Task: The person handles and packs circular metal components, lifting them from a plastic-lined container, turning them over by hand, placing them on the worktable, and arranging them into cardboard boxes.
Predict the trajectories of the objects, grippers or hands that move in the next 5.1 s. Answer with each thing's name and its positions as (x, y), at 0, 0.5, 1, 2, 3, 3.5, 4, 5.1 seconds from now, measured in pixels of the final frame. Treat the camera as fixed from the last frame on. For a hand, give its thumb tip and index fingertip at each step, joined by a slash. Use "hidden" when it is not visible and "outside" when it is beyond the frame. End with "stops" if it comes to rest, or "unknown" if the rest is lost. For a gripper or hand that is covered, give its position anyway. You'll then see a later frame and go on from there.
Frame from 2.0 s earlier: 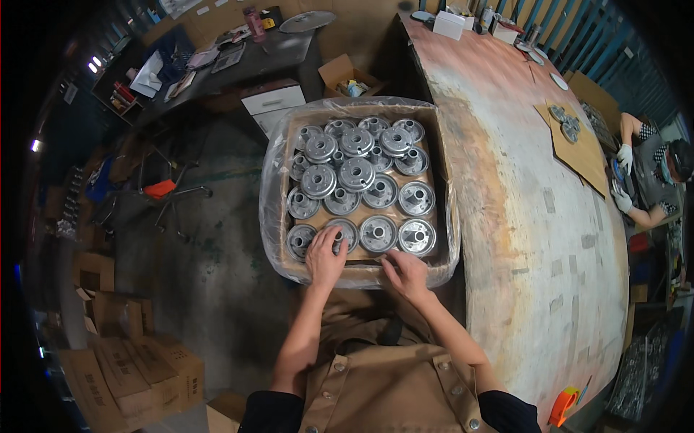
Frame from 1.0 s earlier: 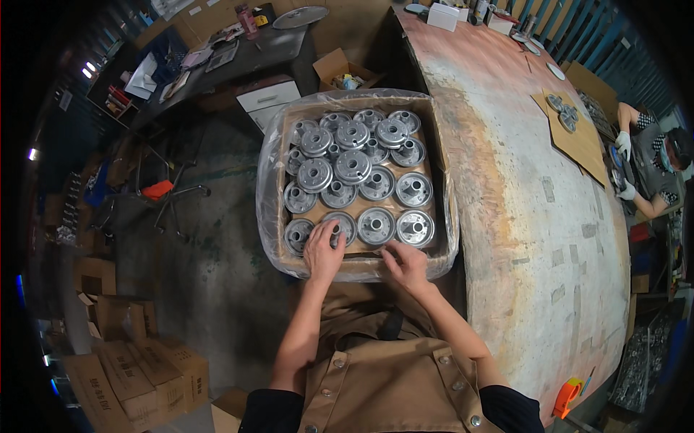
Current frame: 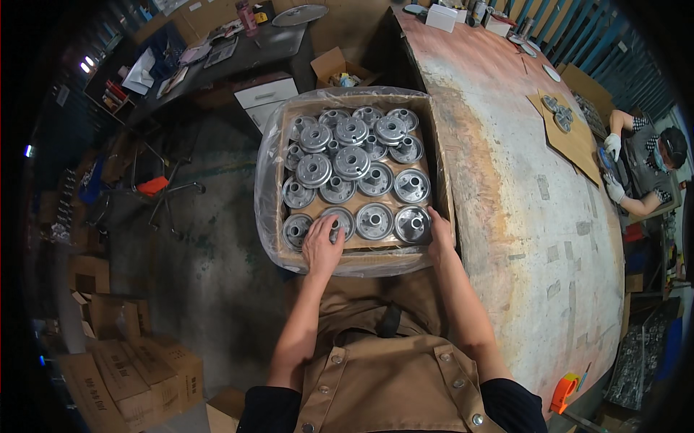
right hand: (428, 206)/(424, 213) (428, 207)/(424, 214) (426, 209)/(429, 212) (443, 262)/(459, 246) (534, 317)/(545, 310) (426, 257)/(428, 243) (379, 274)/(381, 251) (443, 336)/(452, 327)

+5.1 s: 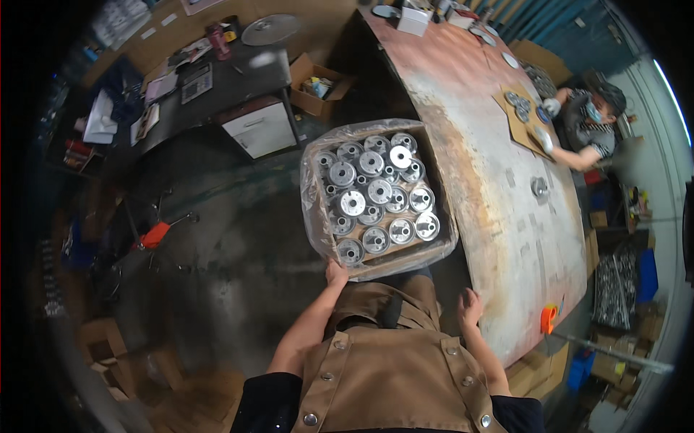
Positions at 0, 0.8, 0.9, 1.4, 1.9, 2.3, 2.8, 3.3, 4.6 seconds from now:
red stool with beige seat: hidden hidden hidden (430, 382) (400, 371) (380, 364) (368, 366) stops
left hand: (345, 263)/(331, 256) (325, 252)/(318, 246) (322, 247)/(313, 243) (389, 250)/(378, 240) (445, 256)/(442, 252) (461, 261)/(458, 259) (438, 255)/(436, 255) (485, 299)/(483, 298) (493, 316)/(489, 312)
right hand: (460, 296)/(465, 289) (445, 329)/(447, 324) (449, 346)/(450, 342) (440, 384)/(436, 385) (411, 377)/(406, 376) (384, 371)/(379, 371) (432, 365)/(429, 365) (492, 391)/(491, 388) (511, 373)/(507, 373)

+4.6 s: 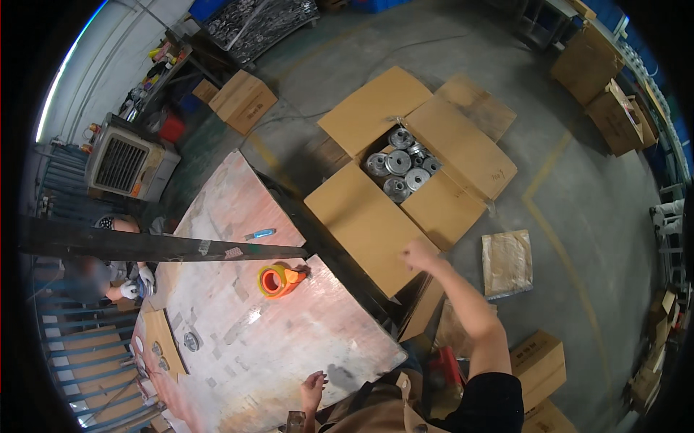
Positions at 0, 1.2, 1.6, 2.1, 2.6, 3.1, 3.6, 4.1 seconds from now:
round silver metal disc: (416, 180) (421, 174) (402, 192) (309, 401) (298, 425) (294, 424) (300, 422) (314, 412)
left hand: (321, 377)/(322, 372) (328, 406)/(329, 403) (328, 393)/(328, 389) (294, 398)/(313, 384) (279, 424)/(294, 412) (272, 428)/(288, 414) (273, 429)/(294, 412) (284, 419)/(308, 404)
right hand: (403, 256)/(405, 260) (414, 180)/(421, 179) (397, 209)/(406, 203) (323, 421)/(308, 413) (297, 429)/(298, 420) (293, 428)/(297, 421) (298, 423)/(302, 419) (313, 418)/(316, 411)

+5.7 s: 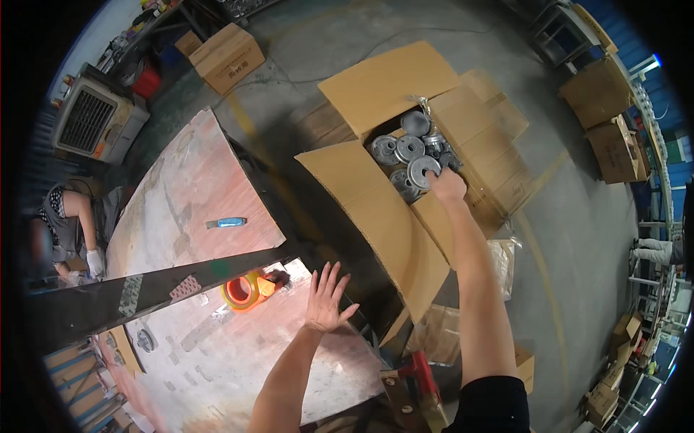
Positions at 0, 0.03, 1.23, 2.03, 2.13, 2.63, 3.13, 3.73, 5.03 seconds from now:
round silver metal disc: (424, 172) (424, 173) (450, 209) (450, 209) (450, 209) (450, 209) (450, 209) (450, 209) hidden
round silver metal disc: hidden hidden (466, 223) (468, 221) (474, 220) (464, 234) (457, 251) (432, 294) outside
large cardboard box with flaps: (418, 162) (418, 162) (440, 184) (424, 188) stops
left hand: (358, 305)/(347, 275) (358, 305)/(347, 275) (356, 303)/(347, 276) (353, 302)/(345, 277) (354, 302)/(345, 277) (354, 300)/(345, 277) (354, 300)/(345, 276) (360, 299)/(348, 271) outside
right hand: (431, 170)/(443, 175) (430, 170)/(443, 175) (488, 272)/(502, 250) (466, 223)/(474, 218) (470, 222)/(479, 218) (478, 236)/(464, 225) (473, 240)/(458, 229) (450, 281)/(430, 273) outside

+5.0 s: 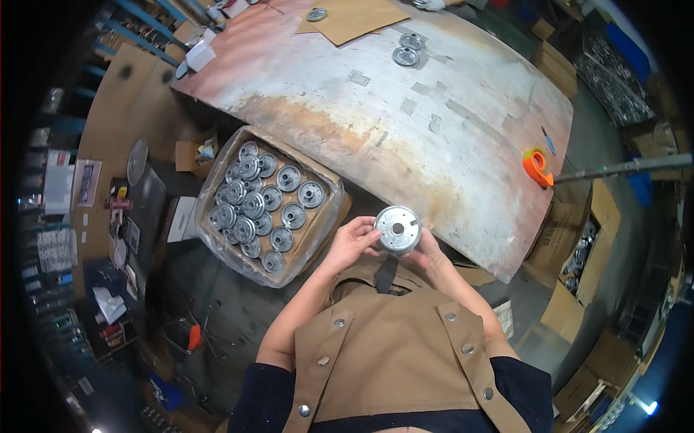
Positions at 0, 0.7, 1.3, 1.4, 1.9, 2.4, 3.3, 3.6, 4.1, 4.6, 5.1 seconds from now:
round silver metal disc: (397, 229) (409, 218) (406, 214) (404, 214) (380, 226) (317, 229) (272, 266) (265, 259) (251, 216) (253, 204) (253, 206)
round silver metal disc: (253, 205) (253, 205) (253, 205) (253, 205) (253, 205) (253, 205) (255, 207) (254, 207) (340, 167) (423, 193) (437, 184)
left hand: (379, 231)/(380, 221) (390, 226)/(388, 219) (387, 225)/(383, 219) (386, 226)/(381, 220) (373, 231)/(369, 226) (322, 231)/(319, 229) (286, 270)/(286, 270) (280, 265)/(279, 265) (260, 222)/(262, 226) (259, 209)/(262, 214) (270, 213)/(274, 213)
right hand: (406, 221)/(393, 223) (407, 208)/(396, 214) (403, 206)/(389, 212) (401, 207)/(389, 213) (384, 219)/(379, 227) (337, 223)/(339, 216) (261, 206)/(271, 190) (260, 206)/(267, 191) (354, 166)/(360, 171) (435, 193)/(437, 201) (446, 184)/(450, 195)

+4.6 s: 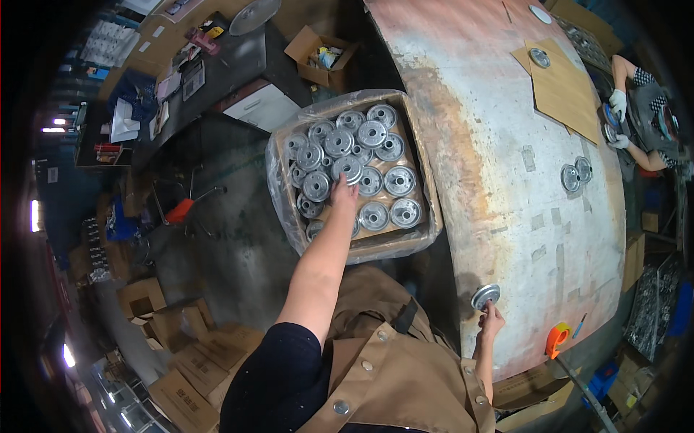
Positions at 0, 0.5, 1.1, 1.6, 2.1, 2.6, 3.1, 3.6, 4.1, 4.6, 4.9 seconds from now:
round silver metal disc: (485, 297) (497, 295) (502, 303) (508, 309) stops
round silver metal disc: (569, 178) (569, 178) (569, 178) (569, 178) (569, 178) (569, 178) (570, 178) (559, 178) (504, 208) (447, 222) (405, 229)
round silver metal disc: hidden hidden hidden hidden hidden hidden hidden (606, 144) (606, 144) (606, 144) (581, 141)
left hand: (342, 170)/(340, 174) (348, 180)/(351, 181) (362, 225)/(362, 223) (343, 234)/(344, 232) (338, 249)/(341, 249) (333, 238)/(335, 239) (358, 243)/(359, 242) (377, 237)/(378, 235) (485, 227)/(477, 192) (452, 243)/(432, 208) (414, 246)/(388, 215)
right hand: (490, 301)/(484, 306) (501, 299)/(494, 307) (507, 306)/(499, 314) (515, 311)/(519, 318) (443, 259)/(448, 255) (469, 243)/(473, 243) (561, 190)/(571, 189) (560, 180)/(563, 185) (507, 214)/(502, 220) (548, 158)/(557, 160) (562, 153)/(568, 155)

